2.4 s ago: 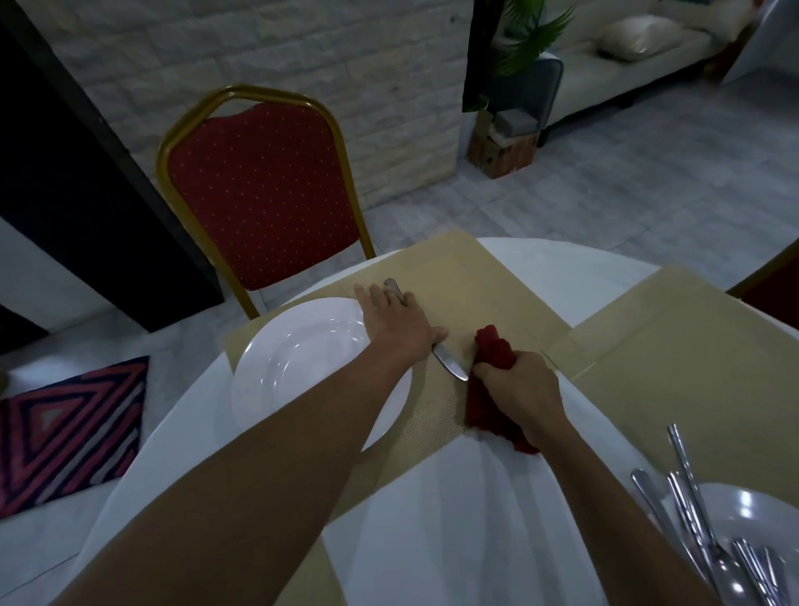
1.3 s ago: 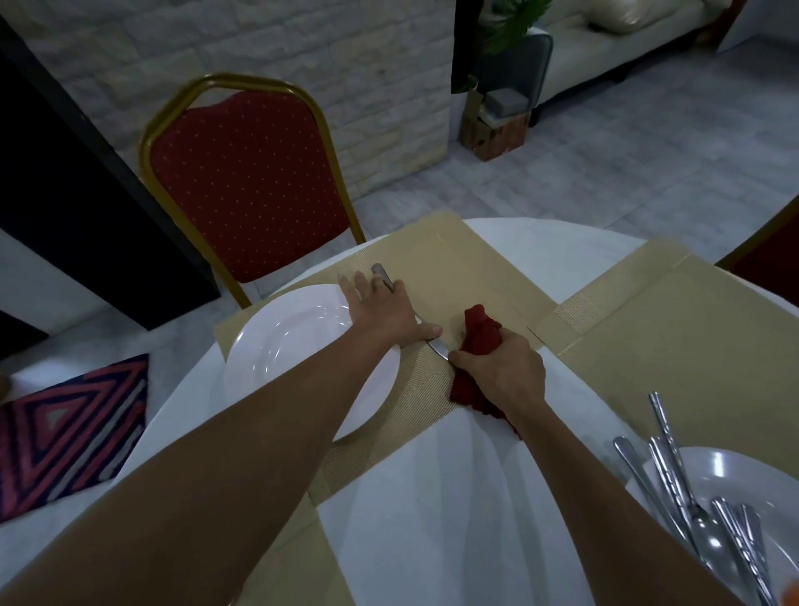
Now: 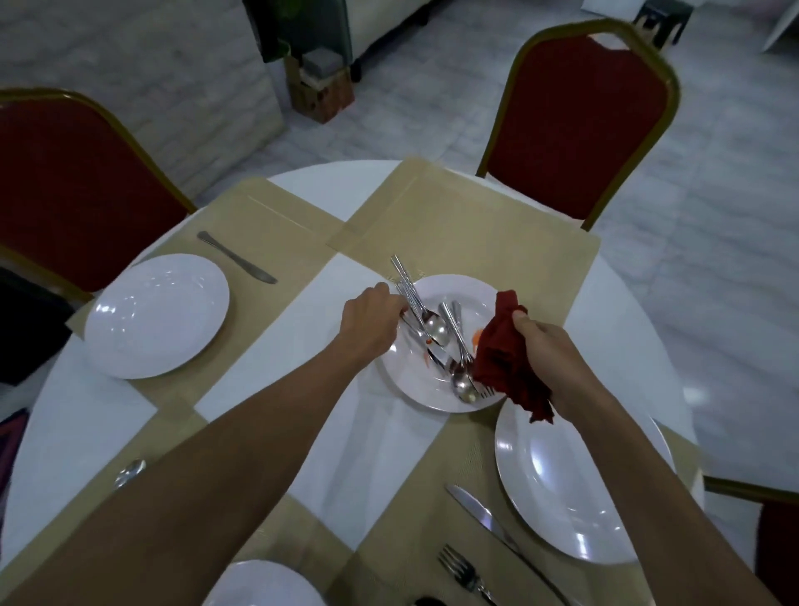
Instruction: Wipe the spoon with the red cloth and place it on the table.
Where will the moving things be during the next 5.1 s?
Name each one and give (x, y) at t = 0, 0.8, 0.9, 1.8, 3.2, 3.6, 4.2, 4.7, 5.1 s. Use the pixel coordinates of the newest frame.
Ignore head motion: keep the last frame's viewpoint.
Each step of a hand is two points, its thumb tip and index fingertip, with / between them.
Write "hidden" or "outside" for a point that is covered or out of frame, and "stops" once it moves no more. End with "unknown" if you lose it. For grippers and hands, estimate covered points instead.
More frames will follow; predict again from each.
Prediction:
red cloth: (507, 357) (496, 384) (493, 381) (495, 378) (397, 484) (360, 567) (353, 565) (330, 578) (328, 509)
steel spoon: (418, 301) (420, 305) (420, 309) (448, 371) (406, 536) (391, 581) (362, 556) (299, 537) (288, 459)
left hand: (381, 313)/(399, 309) (408, 297)/(416, 284) (412, 292)/(420, 277) (457, 361)/(464, 375) (392, 567)/(417, 590) (306, 519)/(326, 534) (280, 495)/(291, 520) (216, 475)/(234, 483) (298, 433)/(302, 441)
right hand: (515, 312)/(497, 336) (510, 338)/(488, 368) (506, 333)/(485, 364) (524, 341)/(481, 361) (391, 451)/(380, 463) (341, 525)/(320, 556) (332, 542)/(322, 549) (309, 547)/(301, 551) (315, 475)/(304, 479)

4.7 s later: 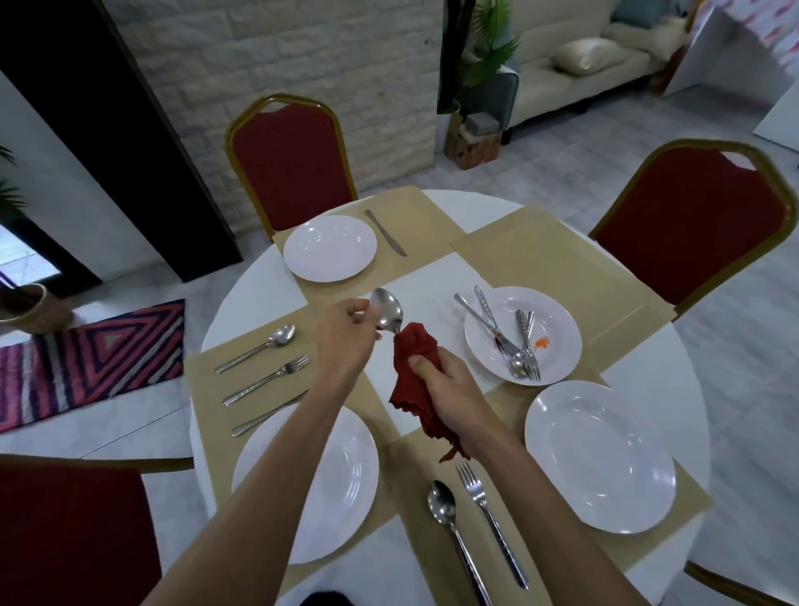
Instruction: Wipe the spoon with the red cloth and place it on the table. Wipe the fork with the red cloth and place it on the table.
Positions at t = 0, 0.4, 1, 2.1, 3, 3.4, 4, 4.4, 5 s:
red cloth: (416, 381) (424, 353) (443, 234) (432, 242) (447, 240) (447, 241) (474, 229) (530, 309) (568, 350)
steel spoon: (406, 356) (411, 320) (425, 234) (415, 219) (422, 216) stops
left hand: (382, 303)/(384, 315) (419, 311)/(421, 315) (419, 232)/(420, 240) (423, 222)/(411, 211) (429, 215)/(415, 197) (426, 216)/(414, 197) (443, 227)/(446, 214) (480, 303)/(488, 304) (497, 313)/(501, 315)
right hand: (413, 357)/(405, 362) (425, 330)/(416, 333) (448, 214)/(437, 226) (432, 223)/(433, 233) (452, 223)/(450, 232) (451, 223)/(450, 231) (477, 211)/(471, 221) (528, 283)/(527, 297) (577, 327)/(565, 330)

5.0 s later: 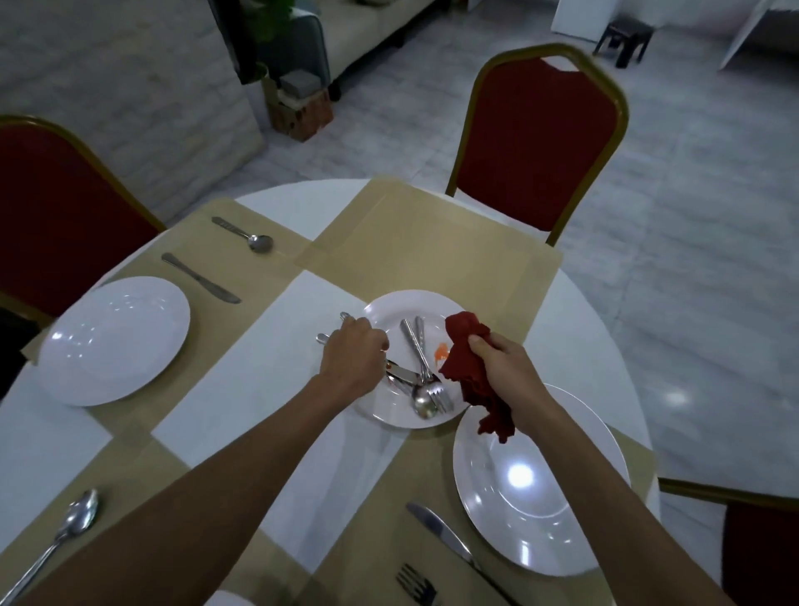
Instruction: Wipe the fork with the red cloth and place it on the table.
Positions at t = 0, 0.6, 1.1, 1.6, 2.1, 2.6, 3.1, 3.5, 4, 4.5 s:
red cloth: (472, 371) (476, 397) (478, 408) (450, 411) (448, 396) (417, 404) (372, 448) (337, 457) (349, 489) (305, 578)
steel fork: (378, 354) (383, 360) (381, 356) (368, 360) (369, 333) (411, 408) (363, 476) (322, 500) (300, 557) (337, 566)
left hand: (376, 346)/(383, 343) (363, 340)/(366, 340) (371, 351)/(383, 340) (356, 349)/(362, 349) (364, 334)/(362, 333) (401, 430)/(420, 438) (354, 488)/(370, 514) (311, 498)/(332, 517) (288, 574)/(315, 578) (262, 522)/(278, 561)
right hand: (472, 337)/(459, 345) (475, 364)/(462, 373) (476, 373)/(463, 382) (447, 374)/(437, 386) (452, 360)/(441, 375) (406, 383)/(398, 393) (356, 429)/(350, 436) (347, 420)/(323, 442) (347, 441)/(333, 479) (279, 522)/(261, 577)

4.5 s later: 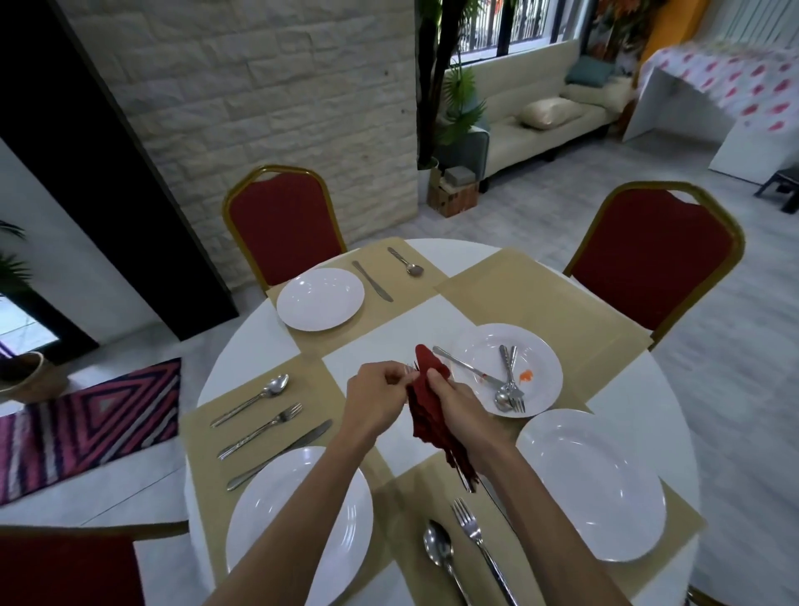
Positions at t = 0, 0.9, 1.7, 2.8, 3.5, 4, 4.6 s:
red cloth: (431, 406) (403, 424) (425, 326) (403, 289) stops
steel fork: (441, 422) (384, 397) (391, 342) (388, 269) stops
left hand: (418, 372)/(422, 390) (357, 346)/(363, 367) (395, 334)/(395, 346) (394, 270)/(386, 268) (394, 270)/(383, 259) (393, 271)/(383, 261) (393, 268)/(386, 268)
right hand: (429, 371)/(409, 398) (390, 408)/(383, 428) (415, 309)/(412, 325) (401, 279)/(403, 280) (406, 278)/(405, 286) stops

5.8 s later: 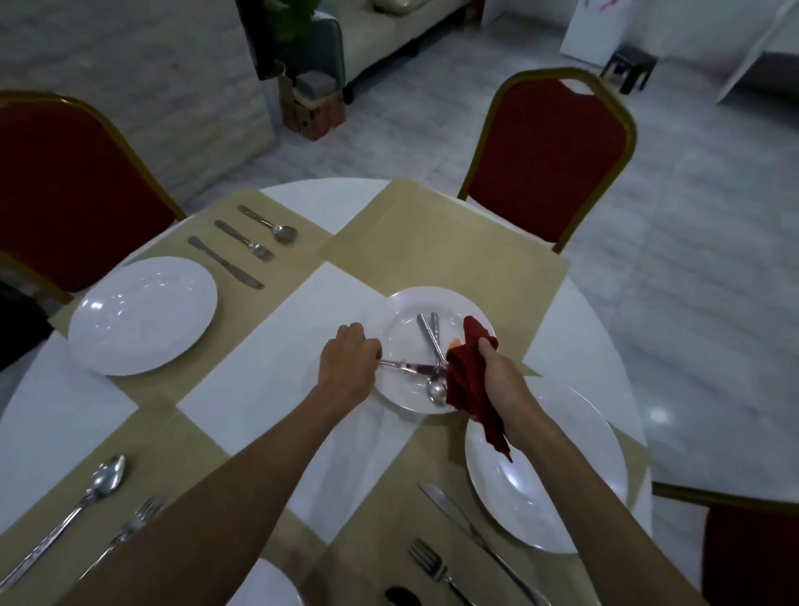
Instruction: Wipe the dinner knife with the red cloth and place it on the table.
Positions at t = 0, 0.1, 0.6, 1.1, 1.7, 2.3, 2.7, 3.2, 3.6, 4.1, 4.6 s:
red cloth: (472, 381) (477, 389) (470, 424) (425, 450) (474, 452) (394, 525) (425, 541) outside (539, 541) (607, 325) (543, 238)
steel dinner knife: (402, 365) (396, 367) (368, 420) (419, 506) (368, 521) (387, 583) outside outside (478, 508) (571, 372) (513, 264)
left hand: (364, 362)/(371, 360) (366, 366)/(368, 362) (352, 433)/(350, 438) (408, 516)/(416, 543) (363, 541)/(384, 565) (387, 598)/outside outside (363, 515)/(373, 524) (431, 448)/(432, 454) (546, 402)/(542, 414) (522, 267)/(510, 264)
right hand: (483, 341)/(456, 364) (489, 351)/(461, 377) (493, 386)/(460, 407) (434, 428)/(414, 439) (502, 424)/(468, 436) (390, 493)/(370, 517) (446, 510)/(421, 511) outside (513, 525)/(521, 557) (601, 306)/(594, 324) (536, 227)/(535, 233)

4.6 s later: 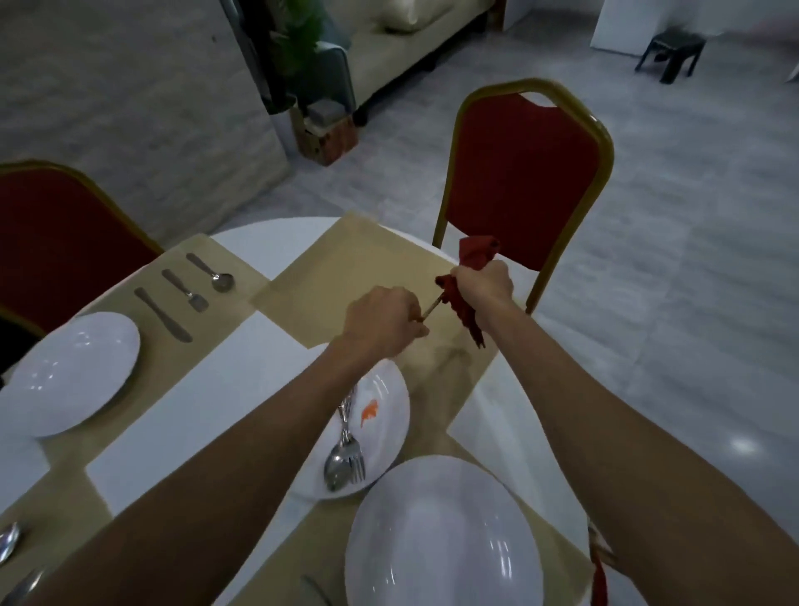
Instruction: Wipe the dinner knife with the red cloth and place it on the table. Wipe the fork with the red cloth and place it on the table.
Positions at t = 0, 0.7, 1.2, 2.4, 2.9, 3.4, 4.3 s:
red cloth: (468, 285) (461, 291) (446, 291) (455, 312) (406, 418) (284, 538) outside
steel dinner knife: (422, 319) (398, 307) (394, 307) stops
steel fork: (347, 431) (347, 431) (347, 431) (347, 431) (343, 426) (274, 466) outside
left hand: (425, 325)/(417, 320) (402, 307)/(394, 307) (394, 311)/(384, 309) (356, 321)/(352, 325) (340, 407)/(327, 423) (270, 462)/(278, 468) outside
right hand: (456, 273)/(461, 278) (453, 274)/(455, 282) (438, 286)/(450, 282) (448, 286)/(459, 294) (405, 382)/(401, 390) (288, 490)/(269, 504) outside

